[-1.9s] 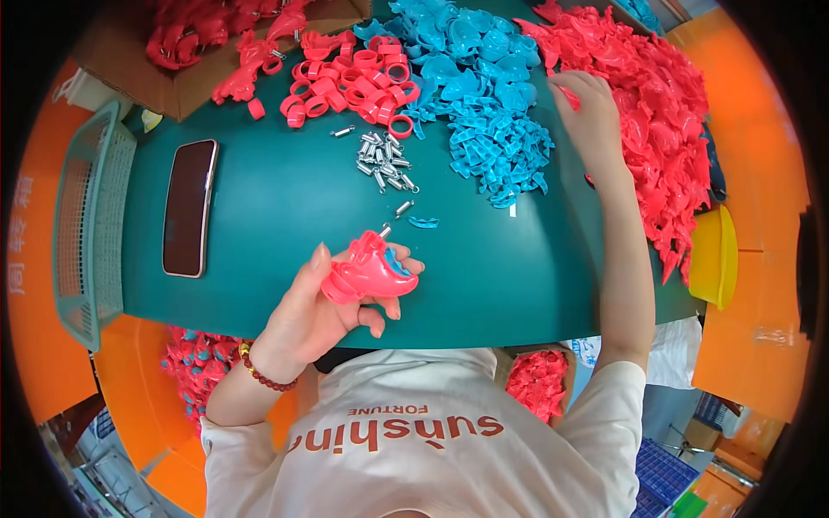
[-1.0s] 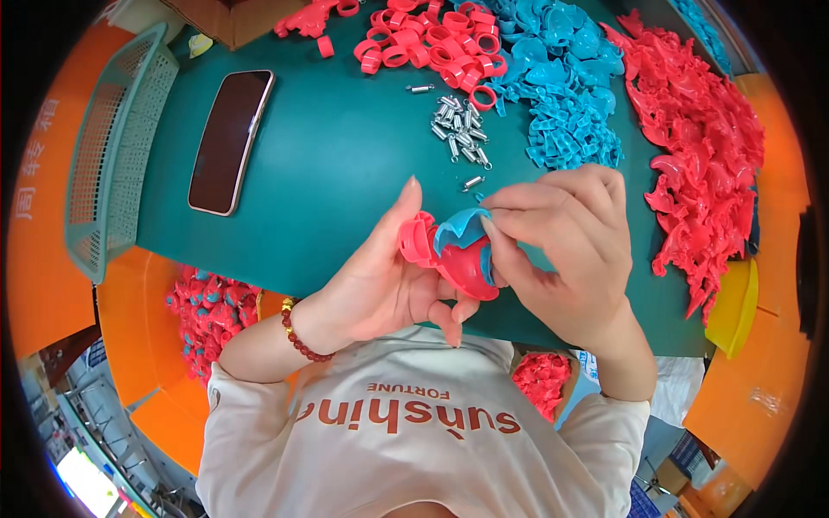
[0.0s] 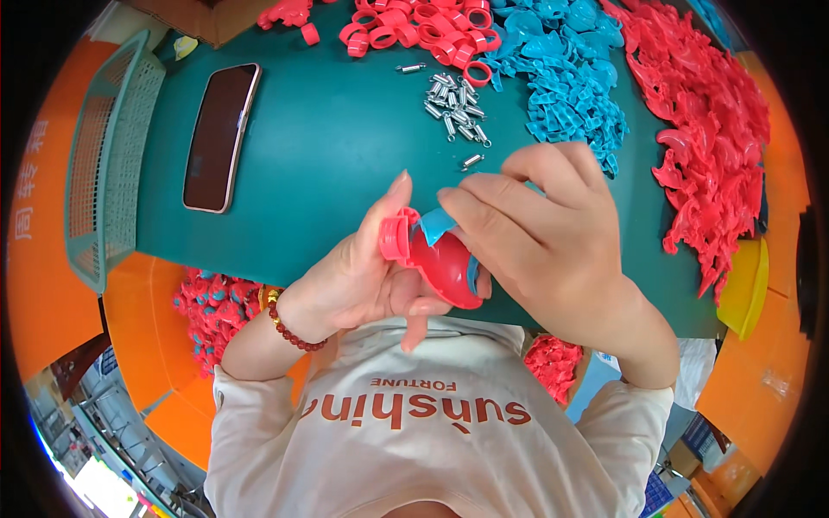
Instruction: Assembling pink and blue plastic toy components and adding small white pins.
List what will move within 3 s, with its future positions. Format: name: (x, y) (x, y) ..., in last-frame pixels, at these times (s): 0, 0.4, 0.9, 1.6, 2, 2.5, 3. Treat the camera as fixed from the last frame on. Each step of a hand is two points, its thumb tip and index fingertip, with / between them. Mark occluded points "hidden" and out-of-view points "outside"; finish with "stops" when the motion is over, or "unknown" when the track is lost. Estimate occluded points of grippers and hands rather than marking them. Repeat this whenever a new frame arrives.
pink toy shell half with spring and blue teeth: (438, 262) (434, 293) (457, 274) (474, 261) (471, 251) (446, 284) (449, 301)
blue ribbed toy belly plate: (437, 225) (453, 261) (430, 263) (440, 256) (423, 253) (409, 288) (411, 300)
pink toy shell half: hidden hidden hidden hidden (527, 142) (475, 198) (491, 205)
left hand: (379, 163)/(482, 248) (421, 196)/(478, 282) (420, 246)/(467, 233) (424, 243)/(477, 211) (406, 235)/(475, 193) (386, 287)/(457, 231) (382, 292)/(467, 241)
right hand: (475, 245)/(460, 202) (468, 288)/(447, 219) (671, 154)/(665, 117) (653, 102)/(656, 78) (561, 195)/(545, 168) (505, 252)/(503, 141) (489, 250)/(513, 144)

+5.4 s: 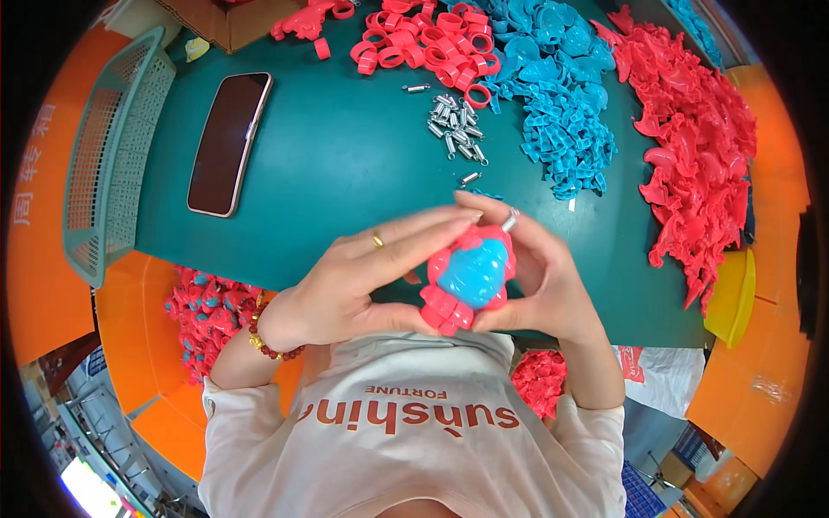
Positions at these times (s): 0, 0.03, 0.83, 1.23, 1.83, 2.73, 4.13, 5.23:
pink toy shell half with spring and blue teeth: (482, 300) (484, 305) (497, 292) (517, 254) (553, 254) (504, 283) (471, 290) hidden
blue ribbed toy belly plate: (474, 272) (478, 276) (509, 264) (527, 231) (570, 226) (497, 259) hidden hidden
pink toy shell half: (443, 263) (444, 266) (490, 237) (515, 204) (554, 195) (523, 241) (465, 261) hidden
pink plastic ring: (477, 96) (477, 96) (477, 96) (480, 97) (510, 212) (454, 262) hidden hidden
left hand: (438, 342)/(461, 220) (439, 339)/(461, 222) (447, 304)/(469, 244) (482, 115)/(476, 92) (507, 219)/(513, 187) (494, 307)/(519, 209) (397, 180)/(493, 184) (245, 345)/(237, 341)
right hand: (465, 328)/(460, 219) (464, 328)/(462, 216) (475, 319)/(498, 226) (490, 274)/(525, 196) (521, 279)/(563, 187) (478, 296)/(522, 215) (454, 320)/(465, 243) (495, 264)/(486, 240)

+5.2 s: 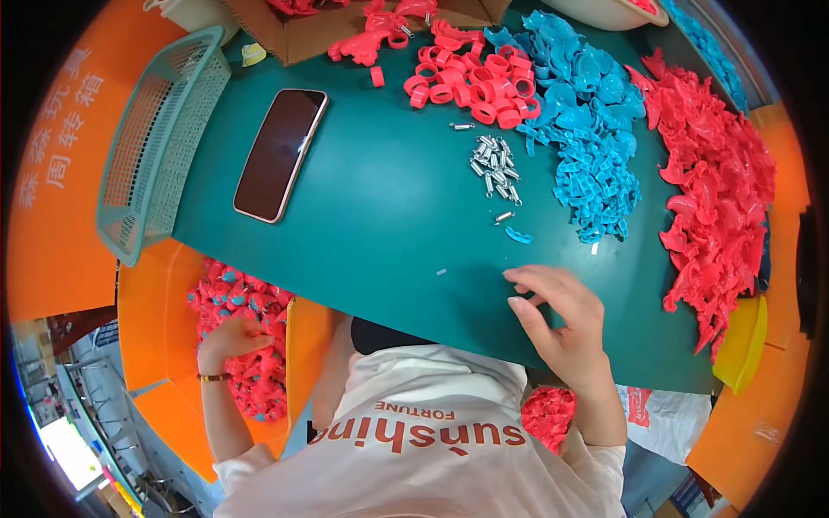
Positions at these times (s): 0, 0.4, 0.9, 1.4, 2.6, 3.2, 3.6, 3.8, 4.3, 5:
pink toy shell half: (359, 48) (359, 48) (373, 109) (439, 261) (474, 305) (465, 309) (463, 270) stops
small metal spring: (504, 218) (504, 218) (504, 218) (504, 217) (503, 287) (488, 289) (481, 245) (478, 243) (478, 243) (484, 252)
small blue toy teeth piece: (518, 236) (512, 228) (528, 233) hidden (525, 235) (525, 235) (523, 235) (518, 235) (527, 244) (507, 305)
left hand: (267, 346)/(259, 341) (338, 67)/(332, 50) (396, 126)/(385, 102) (395, 276)/(426, 254) (438, 318)/(466, 308) (443, 328)/(453, 318) (432, 300)/(460, 280) (436, 296)/(459, 272) (432, 297)/(456, 270) (469, 329)/(486, 300)
right hand: (519, 299)/(514, 276) (529, 249)/(528, 231) (535, 246)/(539, 231) (518, 226)/(514, 211) (516, 298)/(517, 288) (496, 294)/(500, 295) (531, 248)/(534, 234) (525, 245)/(532, 239) (536, 258)/(540, 245) (501, 327)/(505, 303)

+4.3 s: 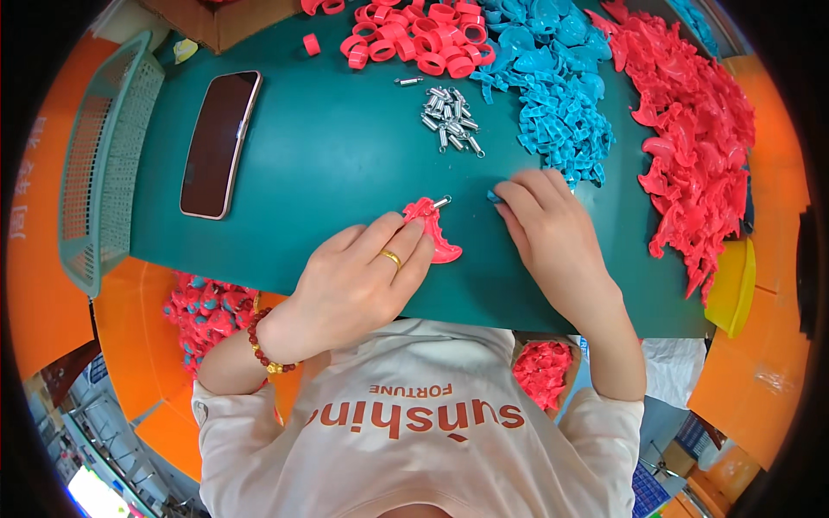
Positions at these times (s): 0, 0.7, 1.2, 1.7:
pink toy shell half: (427, 231) (426, 227) (437, 242) (443, 242)
small metal spring: (440, 202) (447, 211) (457, 208) (454, 201)
small blue toy teeth piece: (495, 197) (479, 269) (462, 234) (469, 228)
left hand: (399, 267)/(419, 235) (442, 298)/(456, 265) (397, 275)/(425, 255) (408, 287)/(445, 263)
right hand: (507, 211)/(510, 196) (478, 292)/(477, 266) (477, 247)/(482, 241) (486, 242)/(490, 239)

